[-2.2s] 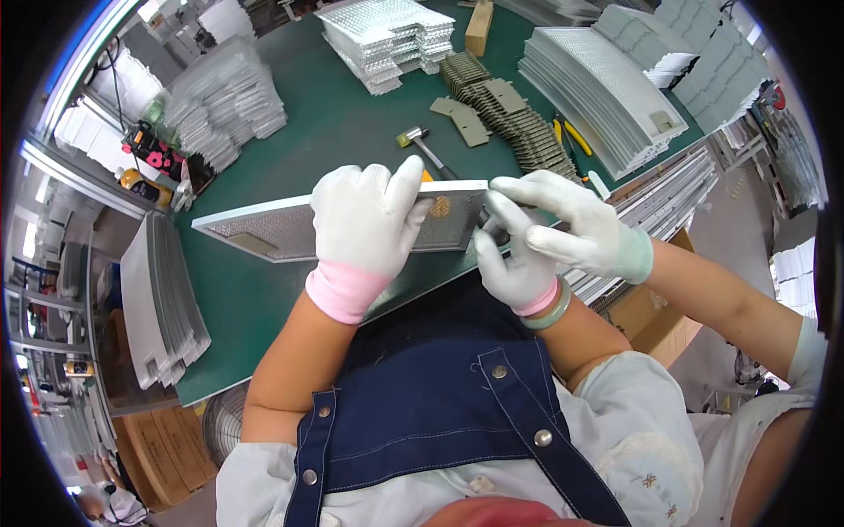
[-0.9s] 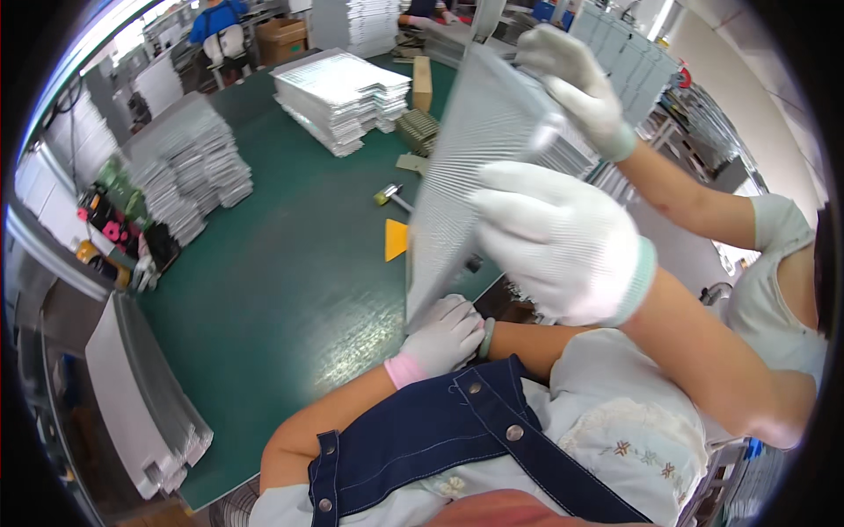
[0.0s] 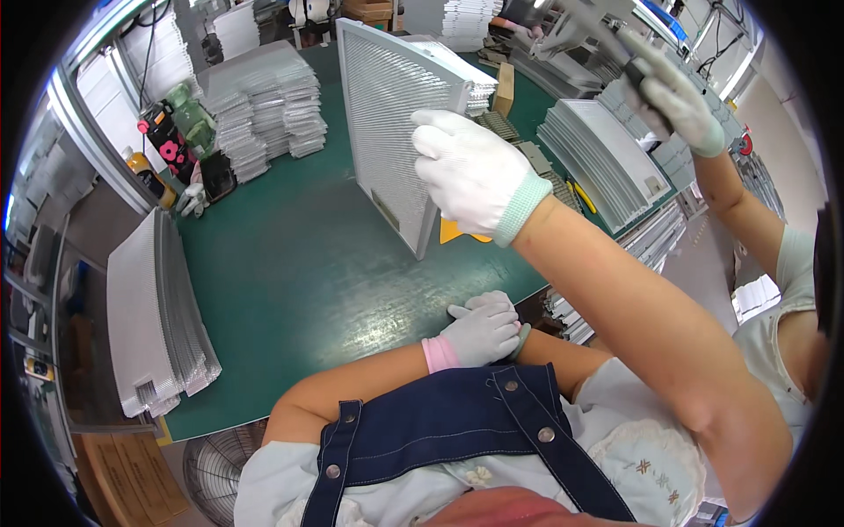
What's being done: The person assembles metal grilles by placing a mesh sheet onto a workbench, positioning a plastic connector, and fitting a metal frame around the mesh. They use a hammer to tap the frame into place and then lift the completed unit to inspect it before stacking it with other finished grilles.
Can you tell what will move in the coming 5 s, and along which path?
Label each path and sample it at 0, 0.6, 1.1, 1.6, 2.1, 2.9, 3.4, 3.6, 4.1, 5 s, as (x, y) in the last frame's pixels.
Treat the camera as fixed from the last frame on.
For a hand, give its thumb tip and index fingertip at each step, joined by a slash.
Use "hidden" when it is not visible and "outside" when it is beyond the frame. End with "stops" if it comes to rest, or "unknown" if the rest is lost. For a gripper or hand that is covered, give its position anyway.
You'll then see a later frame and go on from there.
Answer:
metal-framed mesh grille: (396, 132) (396, 132) (396, 132) (396, 132) (393, 229) (404, 243) (411, 249) (406, 256) (433, 210) (469, 233)
left hand: (454, 309)/(474, 319) (451, 302)/(471, 316) (495, 298)/(487, 314) (491, 360)/(496, 368) (357, 206)/(334, 160) (400, 214)/(392, 183) (397, 225)/(389, 194) (383, 237)/(389, 206) (397, 238)/(413, 212) (367, 236)/(351, 217)
right hand: (429, 186)/(423, 174) (430, 178)/(419, 157) (438, 182)/(422, 155) (466, 309)/(460, 281) (447, 205)/(438, 184) (475, 244)/(464, 232) (459, 262)/(460, 254) (462, 275)/(464, 265) (530, 255)/(513, 217) (593, 212)/(572, 183)

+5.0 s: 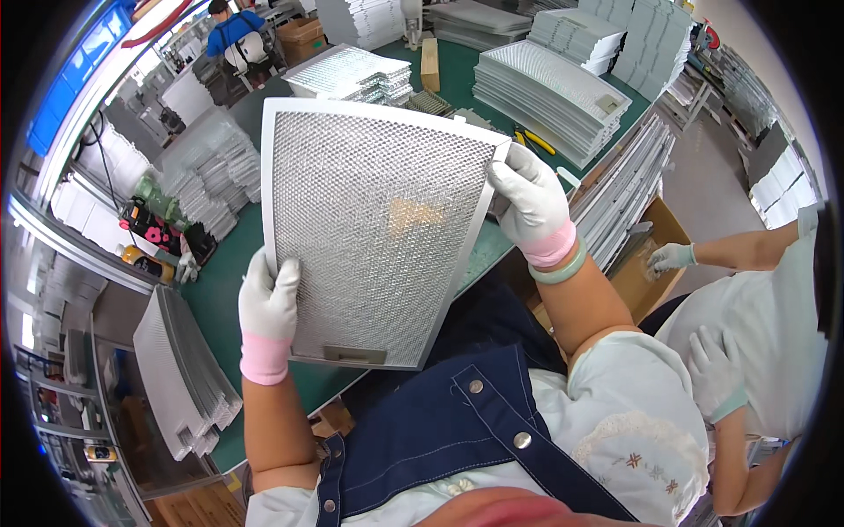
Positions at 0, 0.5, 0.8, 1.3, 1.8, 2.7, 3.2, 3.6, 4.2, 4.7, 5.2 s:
metal-framed mesh grille: (373, 231) (335, 247) (386, 222) (428, 215) (402, 198) (361, 207) (339, 219) (336, 220) (335, 220) (338, 219) (738, 250)
left hand: (295, 261)/(286, 247) (380, 288)/(403, 248) (401, 279)/(423, 234) (434, 287)/(459, 245) (461, 277)/(464, 229) (312, 288)/(308, 277) (310, 291)/(307, 279) (310, 292)/(308, 283) (313, 292)/(308, 280) (317, 292)/(309, 280) (308, 289)/(295, 273)
right hand: (498, 163)/(470, 142) (443, 189)/(426, 181) (496, 210)/(493, 178) (530, 208)/(527, 187) (454, 273)/(458, 215) (432, 271)/(435, 248) (420, 272)/(424, 246) (420, 276)/(422, 247) (421, 275)/(424, 242) (422, 274)/(425, 247) (424, 263)/(421, 251)

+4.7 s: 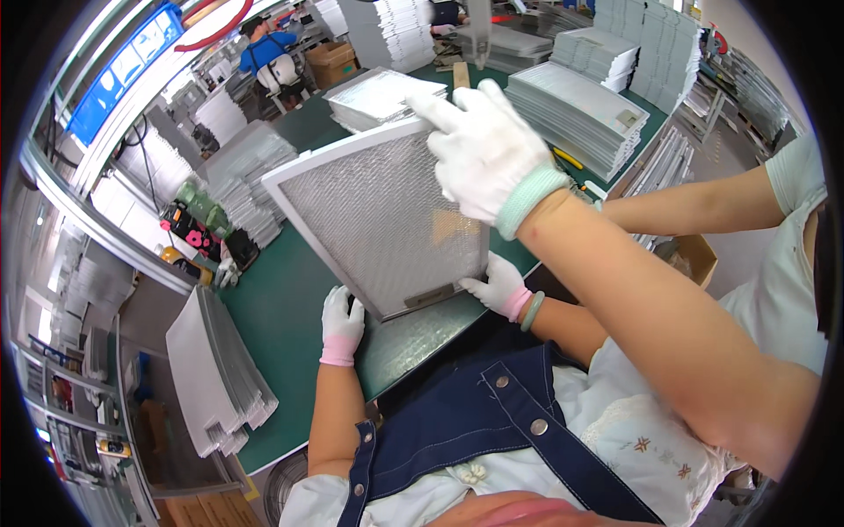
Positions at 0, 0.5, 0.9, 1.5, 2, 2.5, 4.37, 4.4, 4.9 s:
metal-framed mesh grille: (392, 221) (746, 228) stops
hammer with yellow tip and black grip: (514, 216) (514, 216) (514, 216) (501, 217) (494, 188) (483, 147) (497, 201) stops
left hand: (359, 300)/(352, 288) (351, 296)/(338, 281) (356, 298)/(347, 284) (459, 287)/(460, 250) (629, 247)/(616, 236) (474, 255)/(466, 245) (411, 288)/(404, 268) stops
right hand: (462, 281)/(465, 256) (466, 270)/(462, 259) (455, 294)/(453, 281) (509, 231)/(516, 223) (489, 221)/(490, 204) (496, 151)/(493, 141) (499, 224)/(497, 223) stops

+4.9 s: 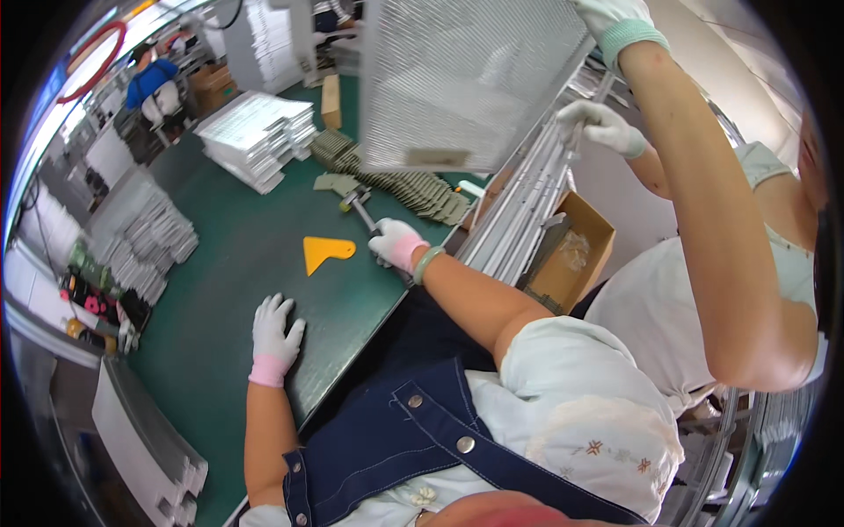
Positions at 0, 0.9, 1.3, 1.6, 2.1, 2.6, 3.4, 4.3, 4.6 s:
metal-framed mesh grille: (455, 79) (259, 244) (266, 232) (268, 231) (268, 230) (269, 227) (288, 206) (252, 308) (254, 308)
hammer with yellow tip and black grip: (371, 224) (349, 132) (329, 33) (329, 33) (329, 33) (329, 33) (329, 33) (329, 178) (302, 165)
left hand: (298, 323)/(287, 301) (278, 313)/(224, 307) (251, 311)/(205, 307) (261, 309)/(216, 298) (267, 310)/(220, 298) (271, 312)/(223, 298) (341, 319)/(292, 273) (200, 335)/(202, 292) (201, 336)/(202, 293)
right hand: (374, 242)/(375, 241) (252, 252)/(246, 208) (349, 325)/(343, 286) (352, 322)/(347, 287) (353, 323)/(347, 292) (357, 308)/(354, 293) (301, 217)/(300, 212) (384, 194)/(374, 166) (365, 162)/(344, 138)

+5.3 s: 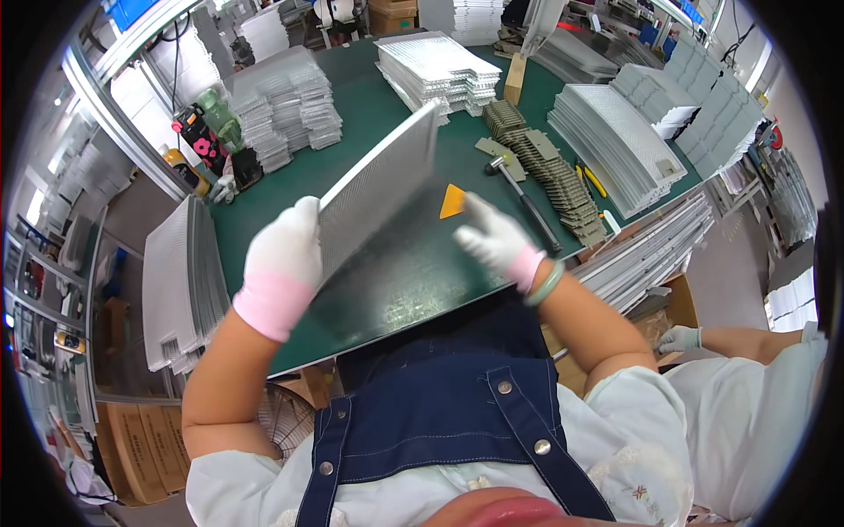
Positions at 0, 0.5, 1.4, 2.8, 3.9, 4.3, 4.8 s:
metal-framed mesh grille: (363, 198) (433, 199) (483, 235) (444, 243) (478, 228) (484, 231) (465, 232)
left hand: (313, 232)/(321, 192) (375, 257)/(356, 229) (399, 307)/(395, 285) (392, 288)/(393, 274) (395, 307)/(396, 279) (399, 322)/(400, 289) (402, 301)/(403, 276)
right hand: (456, 232)/(466, 201) (524, 193)/(502, 175) (591, 156)/(584, 129) (585, 151)/(577, 128) (600, 151)/(589, 111) (606, 143)/(598, 126) (639, 170)/(599, 120)

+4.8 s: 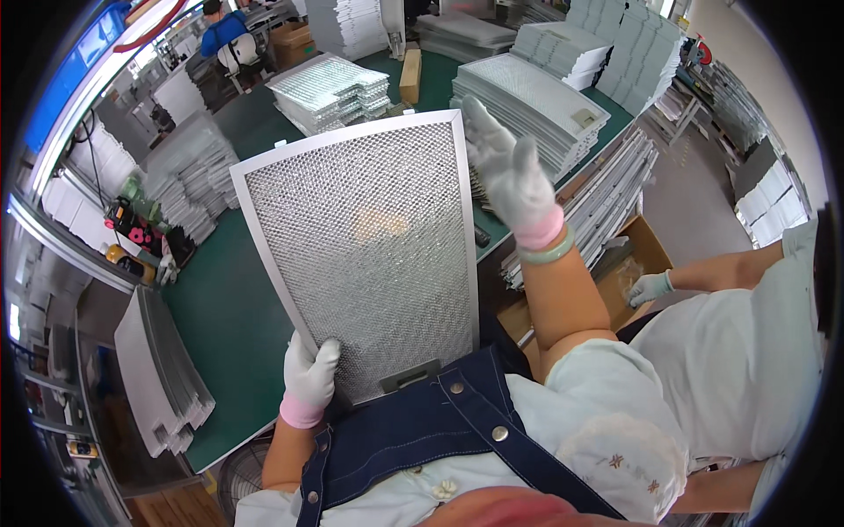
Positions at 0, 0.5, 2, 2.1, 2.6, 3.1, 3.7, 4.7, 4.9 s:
metal-framed mesh grille: (373, 257) (362, 264) (375, 215) (352, 207) (311, 204) (296, 227) (304, 218) (361, 196) (363, 206)
left hand: (331, 341)/(328, 316) (325, 335)/(325, 312) (376, 384)/(349, 369) (393, 406)/(376, 390) (350, 421)/(340, 397) (399, 433)/(425, 426) (391, 436)/(414, 427) (303, 216)/(309, 192) (314, 222)/(318, 200)
right hand: (522, 139)/(469, 101) (423, 165)/(409, 122) (455, 205)/(483, 125) (435, 207)/(452, 120) (394, 208)/(377, 116) (383, 219)/(359, 133) (369, 233)/(354, 144) (483, 112)/(485, 54) (473, 101)/(465, 60)

